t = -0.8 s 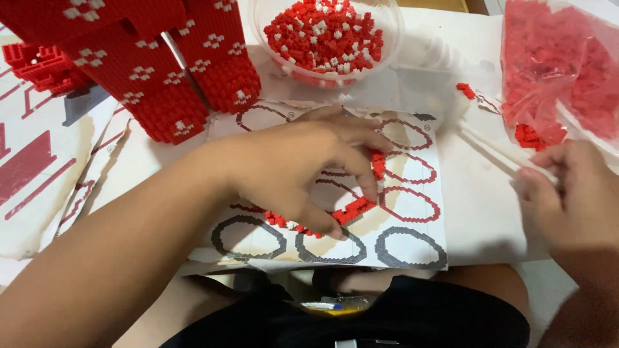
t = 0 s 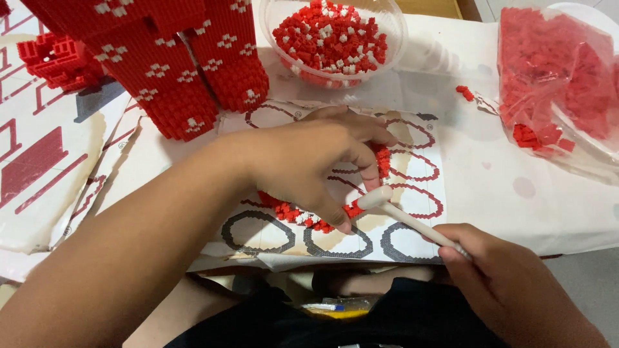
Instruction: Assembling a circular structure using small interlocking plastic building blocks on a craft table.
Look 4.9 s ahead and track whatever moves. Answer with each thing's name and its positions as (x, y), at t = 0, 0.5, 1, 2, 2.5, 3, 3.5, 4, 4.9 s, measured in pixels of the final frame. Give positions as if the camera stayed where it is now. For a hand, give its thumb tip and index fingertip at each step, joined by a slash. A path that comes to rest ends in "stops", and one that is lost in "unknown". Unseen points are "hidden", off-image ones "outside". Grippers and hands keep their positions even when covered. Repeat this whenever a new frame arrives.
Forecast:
small white plastic mallet: (406, 219) (466, 196) (399, 217) (505, 163) (458, 102) (459, 104) (461, 106) stops
red and white block ring: (327, 186) (328, 185) (328, 185) (328, 185) (326, 179) (333, 168) (353, 146) (341, 155) (329, 169)
left hand: (346, 233)/(364, 194) (346, 232)/(366, 200) (347, 233)/(366, 200) (343, 233)/(367, 200) (343, 232)/(352, 194) (350, 228)/(362, 185) (394, 188)/(354, 182) (388, 206)/(341, 193) (364, 224)/(332, 195)
right hand: (444, 251)/(432, 247) (496, 249)/(481, 256) (464, 265)/(465, 266) (535, 213)/(504, 221) (481, 116)/(501, 140) (396, 86)/(421, 104) (413, 76)/(419, 106) (497, 4)/(471, 18) (474, 90)/(467, 100)

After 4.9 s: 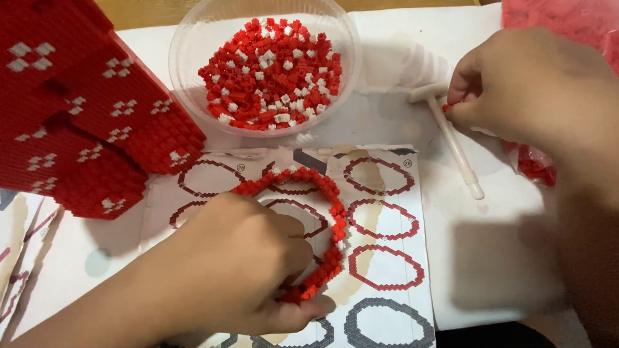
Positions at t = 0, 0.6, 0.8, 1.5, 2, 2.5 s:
small red block piece: (449, 108) (388, 100) (345, 174) (306, 262) stops
left hand: (320, 307)/(279, 272) (302, 300)/(275, 280) (302, 302)/(280, 272) (307, 298)/(276, 277) (308, 303)/(271, 276) (309, 303)/(275, 277)
right hand: (463, 109)/(457, 119) (395, 101)/(397, 92) (352, 183)/(354, 174) (321, 280)/(315, 263) (312, 268)/(327, 272) (317, 271)/(333, 279)

